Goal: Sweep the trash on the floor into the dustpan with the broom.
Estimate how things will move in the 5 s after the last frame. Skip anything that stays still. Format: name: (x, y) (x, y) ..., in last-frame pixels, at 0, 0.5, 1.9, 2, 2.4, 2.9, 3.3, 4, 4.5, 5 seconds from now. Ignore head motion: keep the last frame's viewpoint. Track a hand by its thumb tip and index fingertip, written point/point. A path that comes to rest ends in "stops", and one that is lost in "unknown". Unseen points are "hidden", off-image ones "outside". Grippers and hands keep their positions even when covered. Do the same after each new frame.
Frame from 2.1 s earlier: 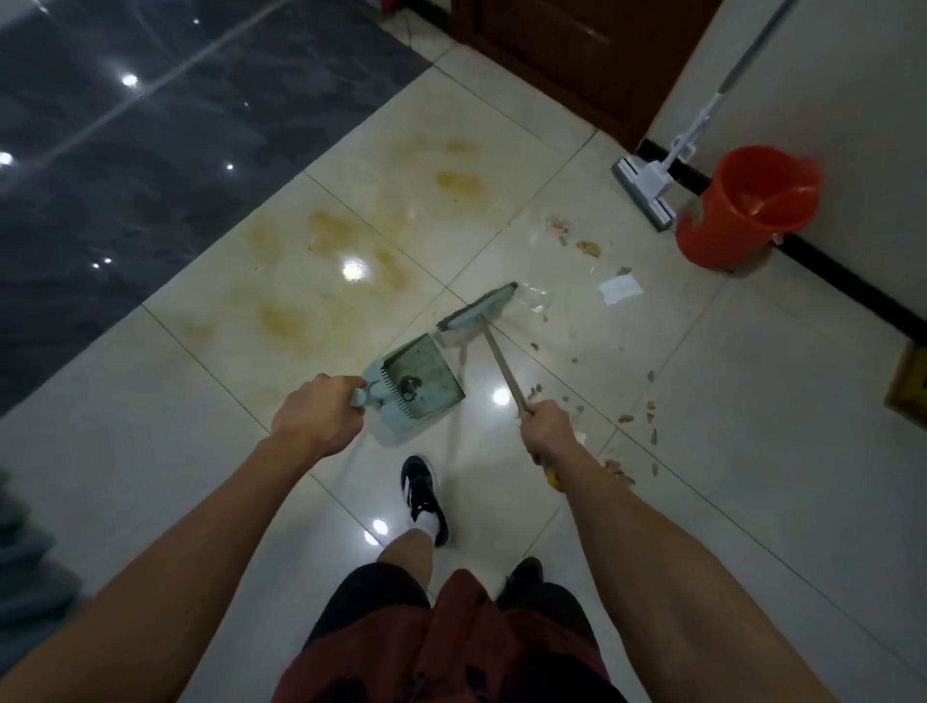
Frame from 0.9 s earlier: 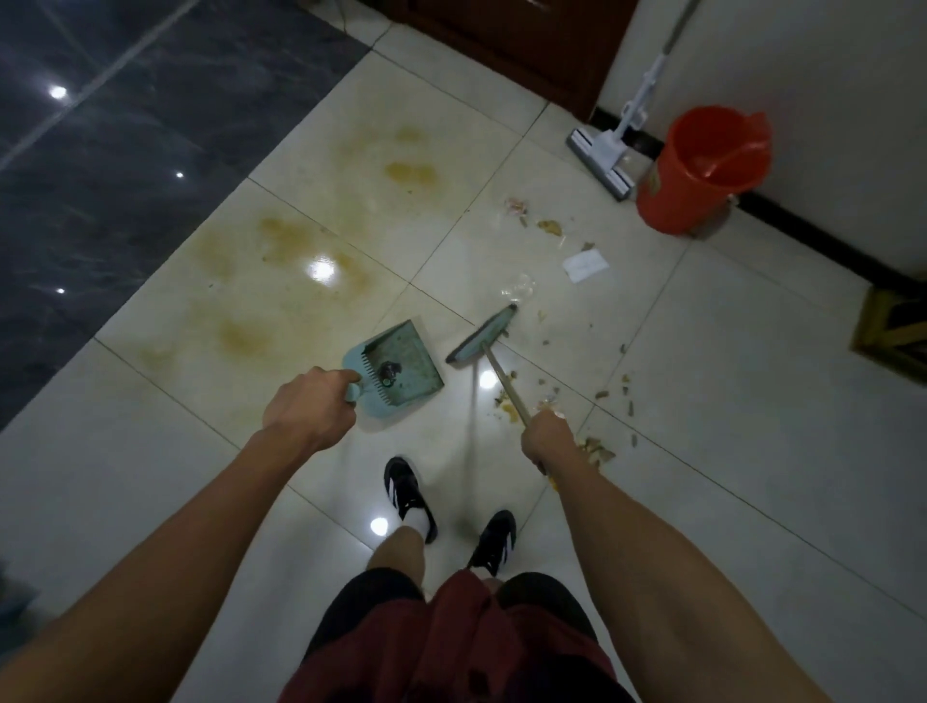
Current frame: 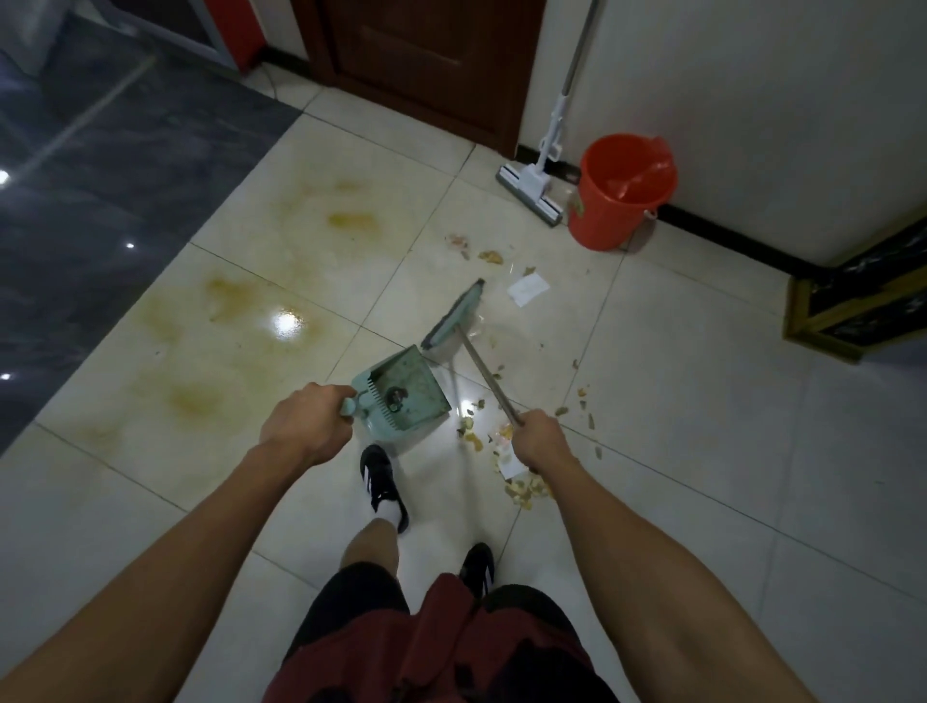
teal long-handled dustpan: (398, 396) (322, 269) (438, 287) (437, 273) (408, 190) (388, 124) (406, 147) (452, 219) (483, 240) (497, 164)
teal broom with yellow handle tip: (466, 339) (388, 244) (507, 311) (505, 295) (475, 192) (431, 128) (463, 153) (515, 283) (546, 302) (568, 190)
pile of paper and food scraps: (507, 457) (507, 457) (507, 457) (507, 457) (507, 457) (507, 457) (507, 457) (507, 457) (510, 411) (514, 397)
left hand: (342, 412)/(355, 403) (270, 286)/(284, 280) (393, 282)/(405, 281) (392, 271)/(404, 270) (372, 196)/(383, 193) (358, 130)/(362, 136) (373, 145)/(377, 148) (415, 216)/(431, 212) (448, 225)/(457, 227) (464, 158)/(472, 162)
right hand: (522, 427)/(518, 424) (428, 312)/(428, 316) (527, 390)/(524, 390) (528, 377)/(523, 374) (508, 271)/(507, 269) (464, 181)/(465, 186) (488, 213)/(491, 217) (513, 355)/(519, 357) (533, 374)/(536, 378) (551, 258)/(546, 266)

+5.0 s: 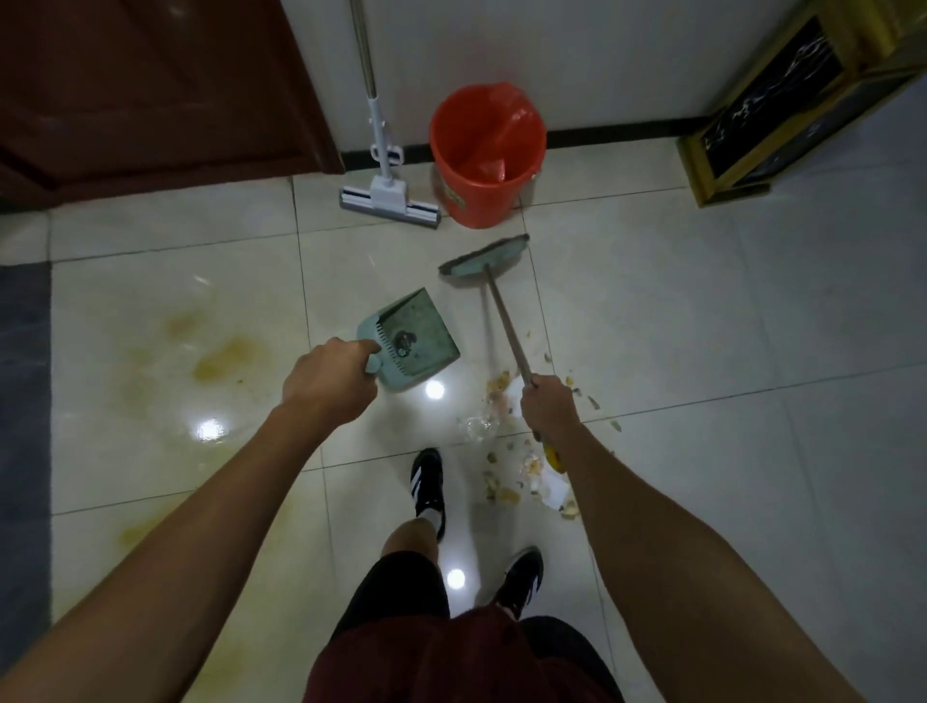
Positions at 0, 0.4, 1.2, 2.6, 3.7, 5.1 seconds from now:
teal long-handled dustpan: (408, 341) (401, 299) (458, 410) outside outside outside
teal broom with yellow handle tip: (494, 288) (478, 245) (556, 413) (555, 593) (696, 696) (753, 637)
pile of paper and food scraps: (527, 457) (527, 457) (527, 457) (533, 503) (587, 507) (590, 501)
left hand: (366, 367)/(375, 355) (354, 331)/(364, 327) (402, 459)/(413, 440) outside outside outside
right hand: (532, 391)/(526, 393) (510, 319)/(504, 326) (583, 504)/(583, 496) (614, 676)/(605, 649) outside (872, 625)/(845, 608)

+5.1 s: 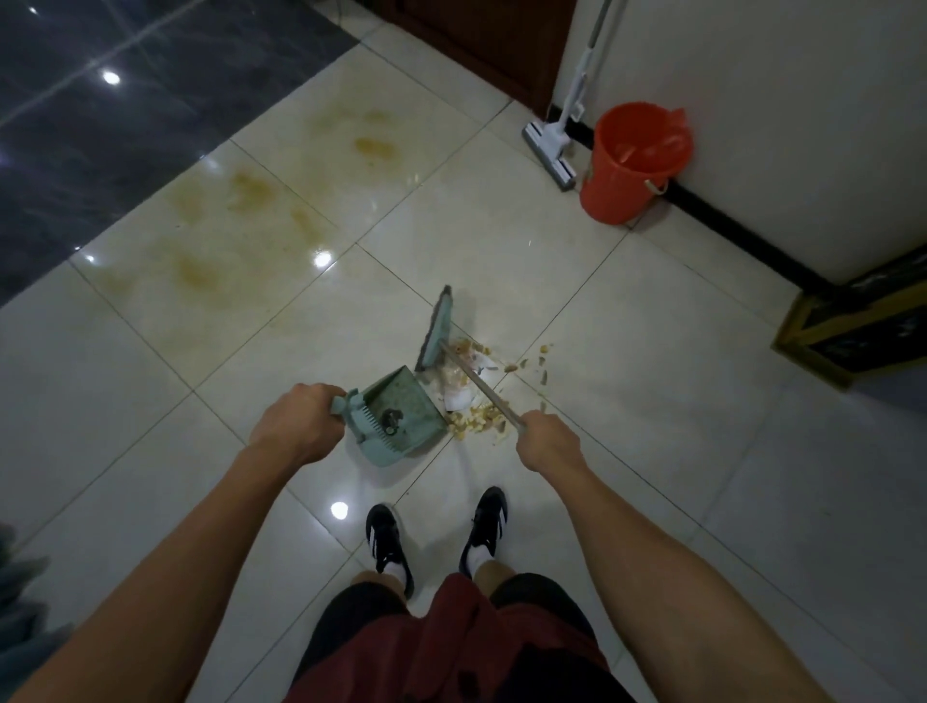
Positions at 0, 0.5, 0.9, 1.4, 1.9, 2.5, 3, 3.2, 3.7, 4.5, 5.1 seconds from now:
teal long-handled dustpan: (395, 416) (338, 412) (324, 365) (420, 291) (435, 280) (372, 287) (411, 317) (422, 333) (361, 314) (302, 315) (304, 294)
teal broom with yellow handle tip: (455, 358) (434, 309) (459, 312) (557, 316) (519, 348) (470, 349) (521, 410) (507, 409) (438, 369) (390, 399) (380, 341)
pile of paper and food scraps: (469, 394) (468, 390) (468, 390) (468, 390) (468, 390) (453, 376) (464, 378) (464, 378) (422, 355) (369, 321) (362, 297)
left hand: (333, 419)/(342, 419) (282, 396)/(280, 401) (268, 357)/(274, 361) (357, 284)/(368, 286) (374, 266)/(388, 266) (327, 266)/(344, 269) (366, 293)/(381, 296) (374, 301)/(385, 305) (314, 274)/(317, 278) (270, 281)/(277, 287) (271, 273)/(282, 277)
right hand: (530, 436)/(527, 429) (481, 423)/(491, 430) (462, 431)/(464, 429) (550, 394)/(555, 395) (489, 437)/(500, 436) (437, 433)/(441, 430) (472, 473)/(480, 476) (446, 464)/(462, 466) (392, 438)/(402, 441) (330, 429)/(338, 432) (331, 390)/(324, 384)

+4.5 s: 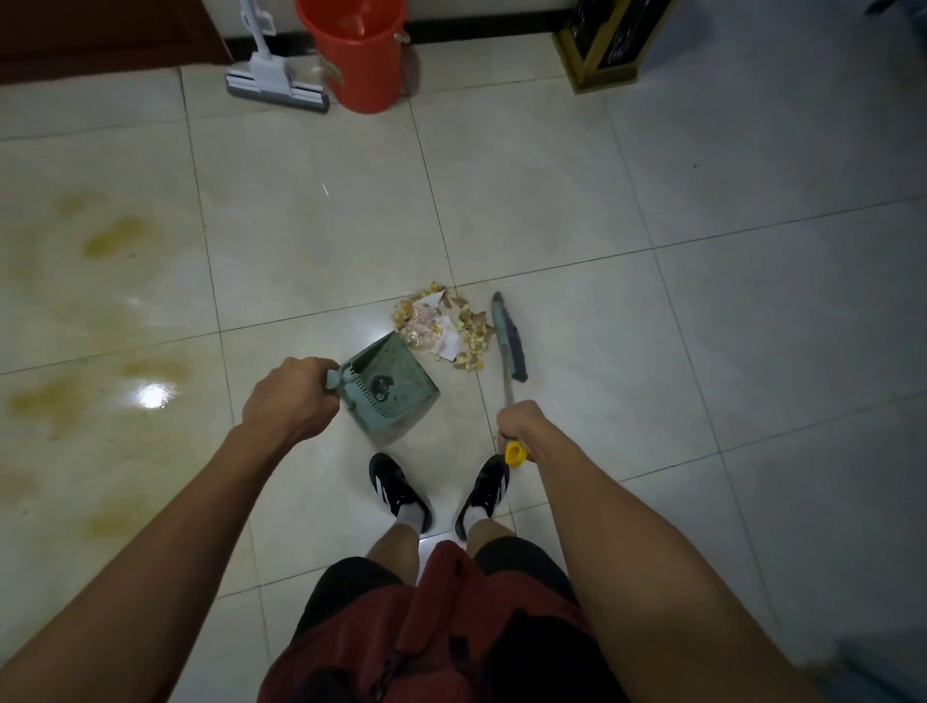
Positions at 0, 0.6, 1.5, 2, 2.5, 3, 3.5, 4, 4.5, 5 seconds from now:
teal long-handled dustpan: (385, 386) (355, 374) (374, 354) (379, 370) (357, 407) (351, 432) (340, 470) (336, 444) (345, 425) (341, 460)
teal broom with yellow handle tip: (507, 365) (455, 336) (465, 291) (437, 328) (392, 385) (389, 402) (389, 368) (335, 326) (357, 340) (406, 401)
pile of paper and food scraps: (442, 328) (408, 320) (431, 305) (425, 331) (366, 389) (352, 417) (339, 457) (335, 429) (349, 409) (347, 446)
left hand: (327, 394)/(338, 392) (309, 391)/(317, 384) (329, 366)/(336, 363) (342, 399)/(349, 384) (333, 433)/(334, 418) (324, 469)/(330, 455) (297, 495)/(304, 485) (295, 493)/(298, 487) (305, 479)/(309, 466) (288, 507)/(295, 495)
right hand: (501, 431)/(499, 430) (466, 410)/(462, 410) (506, 363)/(510, 357) (497, 398)/(496, 389) (466, 458)/(456, 448) (476, 471)/(464, 466) (465, 432)/(457, 421) (395, 371)/(392, 373) (443, 394)/(435, 390) (482, 477)/(479, 470)

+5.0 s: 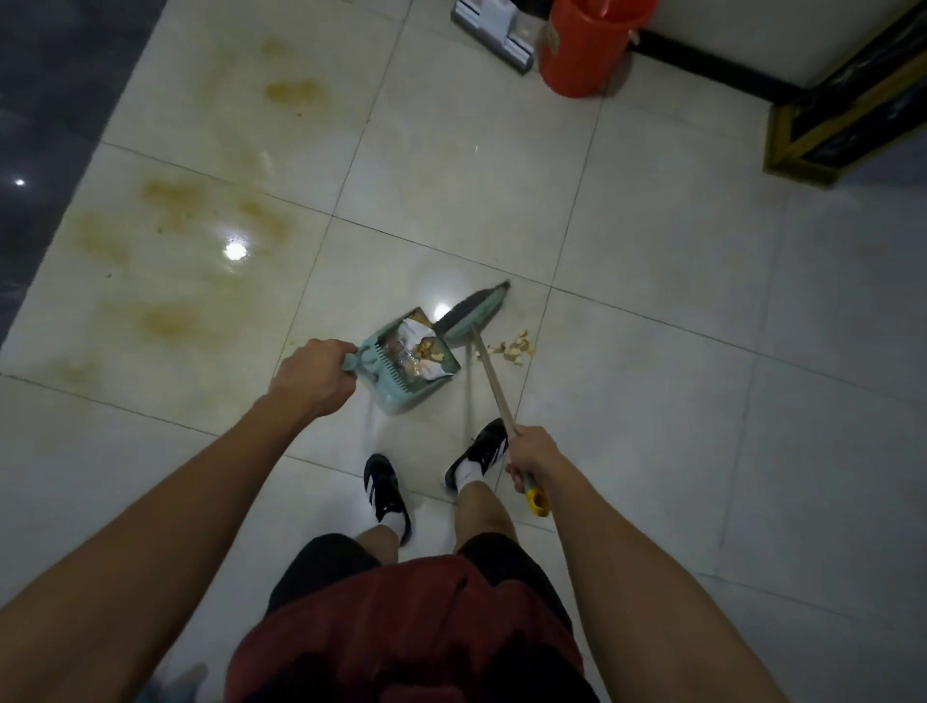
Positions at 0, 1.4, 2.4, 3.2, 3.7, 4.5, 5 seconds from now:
teal long-handled dustpan: (407, 361) (441, 376) (405, 405) (362, 416) (384, 406) (369, 458) (379, 465)
teal broom with yellow handle tip: (481, 346) (577, 385) (424, 407) (431, 349) (433, 317) (450, 417) (476, 387)
pile of paper and food scraps: (422, 351) (451, 367) (402, 397) (362, 403) (386, 398) (369, 450) (379, 457)
left hand: (344, 373)/(354, 368) (393, 373)/(404, 366) (361, 407)/(372, 406) (312, 422)/(318, 421) (318, 425)/(322, 423) (309, 468)/(319, 456) (328, 467)/(343, 457)
right hand: (514, 451)/(510, 445) (578, 467)/(585, 461) (486, 523)/(482, 478) (501, 466)/(501, 428) (471, 402)/(472, 384) (476, 528)/(474, 525) (504, 537)/(518, 511)

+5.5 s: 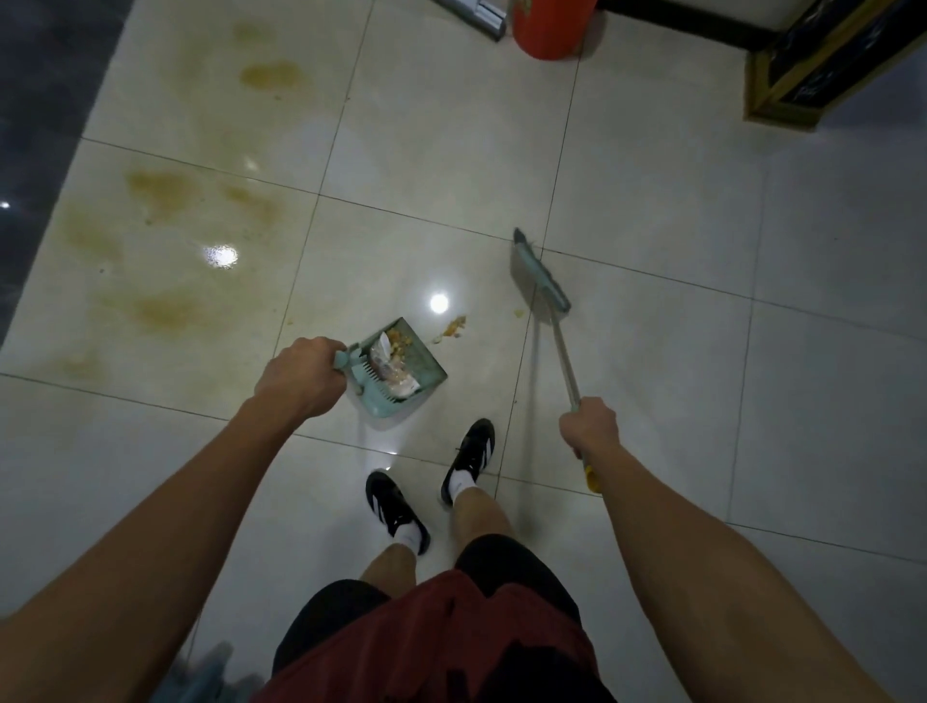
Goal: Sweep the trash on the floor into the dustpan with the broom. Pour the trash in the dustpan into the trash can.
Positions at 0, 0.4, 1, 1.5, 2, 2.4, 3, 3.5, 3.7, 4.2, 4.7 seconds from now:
teal long-handled dustpan: (394, 370) (399, 368) (375, 405) (334, 416) (329, 407) (322, 416) (345, 382) (532, 261) (613, 218) (743, 75) outside
teal broom with yellow handle tip: (552, 310) (510, 342) (419, 382) (424, 351) (396, 371) (372, 385) (448, 324) (625, 255) (711, 225) (814, 113) outside
pile of paper and food scraps: (392, 364) (397, 362) (373, 395) (330, 411) (328, 399) (319, 405) (346, 374) (535, 253) (618, 210) (746, 67) outside
left hand: (334, 371)/(344, 368) (343, 371)/(351, 368) (318, 409)/(327, 407) (274, 417)/(282, 412) (271, 427)/(282, 420) (266, 426)/(273, 424) (280, 400)/(291, 397) (456, 271)/(464, 271) (541, 211)/(545, 214) (672, 66)/(679, 69) outside
right hand: (572, 420)/(576, 415) (545, 432)/(546, 425) (506, 488)/(496, 458) (510, 471)/(506, 441) (475, 464)/(473, 452) (457, 486)/(454, 468) (520, 451)/(513, 438) (661, 384)/(649, 376) (733, 347)/(718, 354) (828, 202)/(809, 205) (873, 69)/(863, 80)

